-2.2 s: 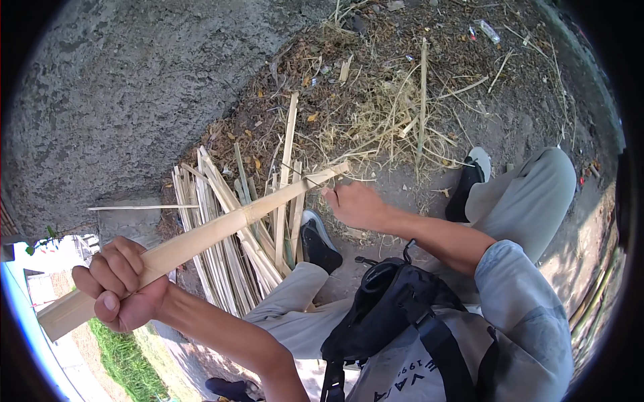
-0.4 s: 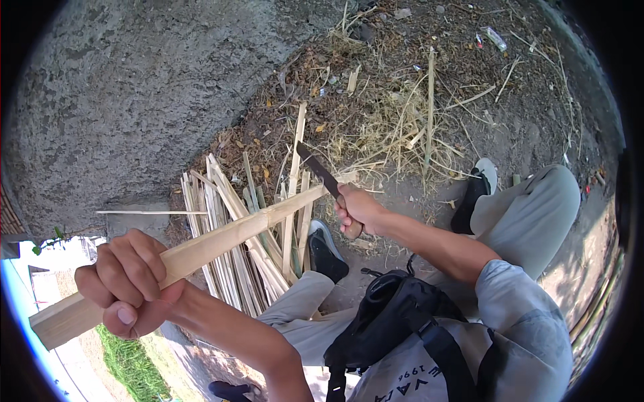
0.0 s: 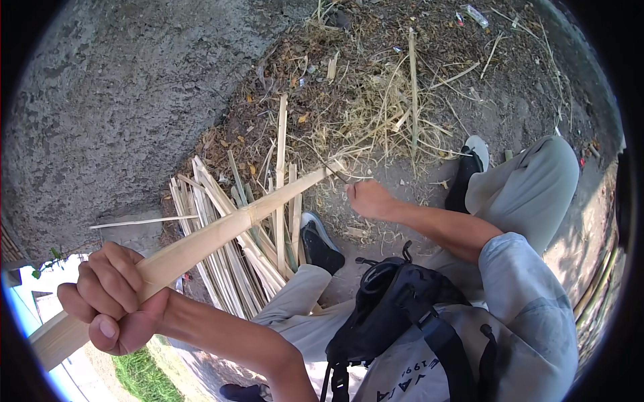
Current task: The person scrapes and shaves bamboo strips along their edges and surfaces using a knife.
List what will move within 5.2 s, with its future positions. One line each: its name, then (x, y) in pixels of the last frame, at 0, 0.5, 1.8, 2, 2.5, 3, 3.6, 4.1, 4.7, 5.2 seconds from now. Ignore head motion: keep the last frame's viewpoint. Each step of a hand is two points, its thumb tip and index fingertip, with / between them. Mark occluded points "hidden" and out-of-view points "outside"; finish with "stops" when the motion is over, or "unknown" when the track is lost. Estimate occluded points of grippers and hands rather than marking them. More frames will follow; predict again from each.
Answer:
long flat bamboo strip: (241, 219) (229, 223) (218, 232) (215, 229) (213, 226) (177, 246) (163, 282) (186, 260) (203, 242) (189, 240)
long knife with wooden handle: (337, 174) (308, 175) (310, 183) (263, 198) (301, 187) (279, 188) (217, 219) (246, 199) (324, 176) (218, 209)
left hand: (100, 305)/(95, 312) (104, 313)/(99, 316) (102, 302)/(101, 307) (100, 300)/(101, 307) (96, 297)/(97, 304) (103, 297)/(100, 297) (112, 306)/(100, 299) (108, 300)/(97, 295) (107, 306)/(98, 305) (99, 301)/(92, 302)
right hand: (337, 180)/(349, 191) (324, 184)/(335, 194) (333, 187)/(344, 190) (299, 210)/(312, 209) (324, 196)/(333, 199) (297, 192)/(315, 199) (248, 222)/(278, 223) (276, 209)/(297, 212) (334, 184)/(352, 193) (259, 219)/(284, 218)

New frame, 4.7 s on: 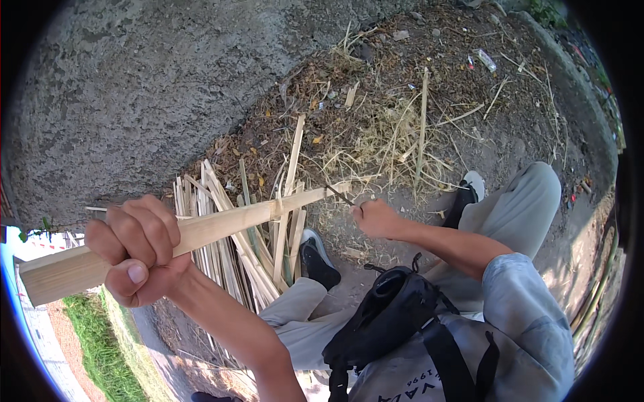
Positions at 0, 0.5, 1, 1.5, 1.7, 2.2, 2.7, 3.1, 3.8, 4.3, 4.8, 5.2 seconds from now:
long flat bamboo strip: (252, 215) (234, 214) (241, 214) (243, 201) (240, 202) (244, 229) (252, 226) (243, 225) (237, 224) (225, 233) (211, 205) (232, 210)
long knife with wooden handle: (338, 194) (245, 203) (269, 196) (298, 186) (248, 195) (269, 213) (327, 197) (326, 204) (320, 202) (316, 189) (254, 178) (297, 182)
left hand: (135, 258)/(117, 259) (123, 253)/(109, 257) (117, 252)/(108, 260) (115, 232)/(105, 243) (112, 237)/(100, 247) (128, 306)/(118, 302) (134, 312)/(122, 306) (117, 285)/(112, 293) (110, 275)/(106, 284) (96, 264)/(114, 278) (69, 195)/(102, 170) (68, 207)/(101, 204)
right hand: (347, 202)/(360, 213) (284, 217)/(304, 221) (300, 212)/(314, 225) (309, 198)/(324, 214) (287, 207)/(304, 221) (314, 219)/(326, 226) (342, 207)/(350, 213) (340, 216)/(347, 222) (345, 214)/(353, 220) (335, 198)/(345, 213) (306, 197)/(326, 217) (324, 200)/(336, 217)

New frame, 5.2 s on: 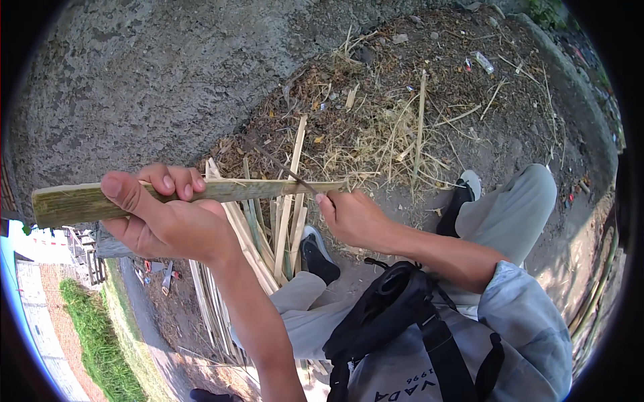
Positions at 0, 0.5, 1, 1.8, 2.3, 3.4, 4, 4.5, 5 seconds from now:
long flat bamboo strip: (241, 189) (252, 189) (245, 191) (249, 217) (237, 222) (233, 233) (237, 223) stops
long knife with wooden handle: (298, 179) (307, 185) (268, 194) (290, 211) (314, 213) (316, 209) (359, 200) (351, 205) (374, 198)
left hand: (105, 176)/(129, 182) (98, 187)/(114, 190) (90, 199)/(106, 200) (86, 262)/(102, 249) (92, 262)/(108, 251) (94, 280)/(113, 266) (91, 278)/(111, 259) (92, 273)/(113, 254) (98, 266)/(122, 259)
right hand: (322, 195)/(334, 211) (321, 199)/(332, 213) (308, 201)/(320, 213) (314, 212)/(325, 221) (330, 214)/(339, 221) (341, 212)/(350, 215) (365, 208)/(372, 212) (368, 211)/(377, 215) (380, 204)/(388, 209)

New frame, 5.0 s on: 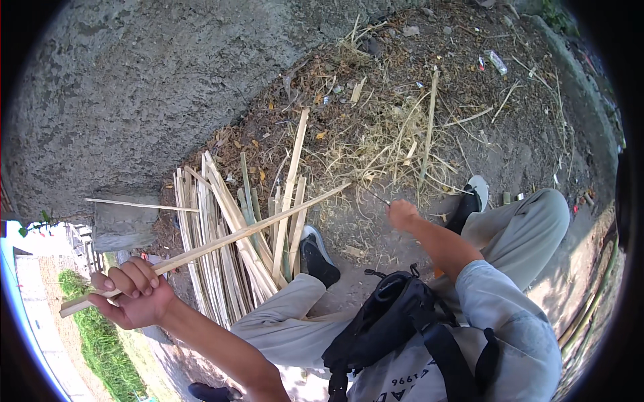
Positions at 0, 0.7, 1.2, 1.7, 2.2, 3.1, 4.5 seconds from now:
long flat bamboo strip: (229, 239) (221, 331) (222, 330) (236, 321) (194, 276) (230, 291) (227, 325)
long knife with wooden handle: (377, 197) (393, 165) (387, 153) (383, 147) (391, 150) (399, 186) (373, 195)
right hand: (384, 204)/(392, 208) (387, 173)/(387, 185) (393, 185)/(401, 178) (385, 183)/(398, 189) (395, 172)/(406, 178) (404, 200)/(415, 197) (383, 202)/(403, 216)

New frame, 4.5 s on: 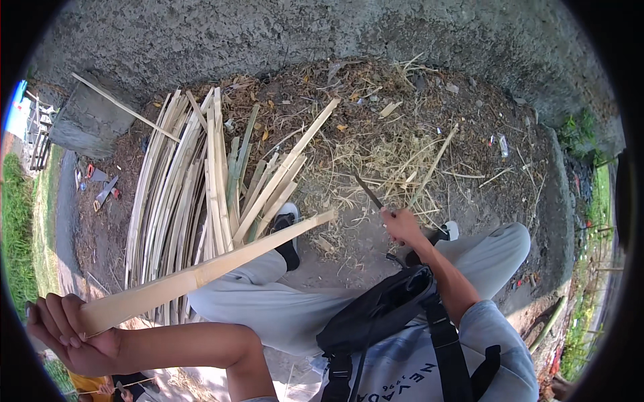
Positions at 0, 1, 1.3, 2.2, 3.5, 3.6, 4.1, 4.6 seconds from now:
long flat bamboo strip: (213, 268) (202, 241) (200, 236) (210, 233) (290, 178) (290, 173) (286, 180) (283, 179)
long knife with wooden handle: (374, 198) (348, 255) (366, 217) (411, 179) (402, 176) (396, 179) (366, 204) (349, 198)
pile of thin bamboo shavings: (387, 166) (387, 166) (387, 166) (409, 147) (413, 135) stops
right hand: (383, 208)/(392, 228) (367, 248)/(376, 247) (380, 219)/(392, 220) (428, 174)/(440, 193) (411, 188)/(417, 200) (403, 190)/(407, 201) (366, 220)/(371, 225) (362, 214)/(367, 223)

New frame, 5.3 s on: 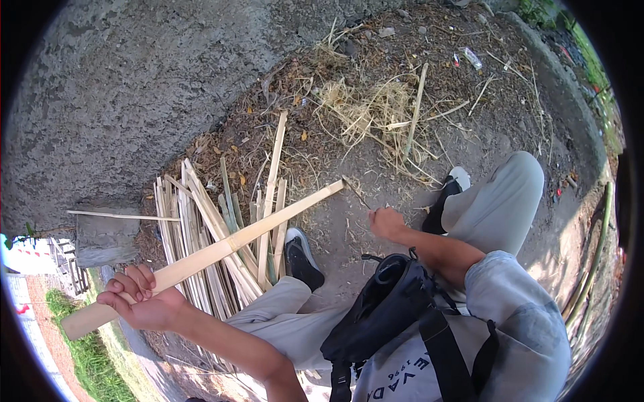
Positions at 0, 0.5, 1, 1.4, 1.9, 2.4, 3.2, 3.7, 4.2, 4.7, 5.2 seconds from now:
long flat bamboo strip: (229, 244) (228, 248) (218, 247) (221, 236) (221, 234) (202, 241) (219, 266) (286, 202) (383, 115) (259, 78) (183, 217)
long knife with wooden handle: (360, 197) (333, 206) (310, 215) (308, 219) (339, 204) (330, 207) (377, 168) (420, 136) (489, 56) outside (161, 154)
left hand: (96, 298)/(118, 289) (98, 295)/(116, 288) (96, 291)/(100, 276) (92, 273)/(102, 274) (98, 266)/(107, 270) (98, 265)/(108, 267) (128, 335)/(127, 328) (151, 291)/(148, 280) (215, 219)/(208, 223) (225, 173)/(216, 154) (136, 224)/(132, 184)
right hand: (365, 210)/(376, 215) (346, 218)/(358, 222) (336, 230)/(344, 231) (335, 224)/(346, 232) (349, 218)/(358, 223) (341, 217)/(354, 220) (360, 187)/(361, 197) (380, 149)/(385, 150) (431, 76)/(445, 88) (266, 68)/(295, 47) (202, 208)/(206, 181)

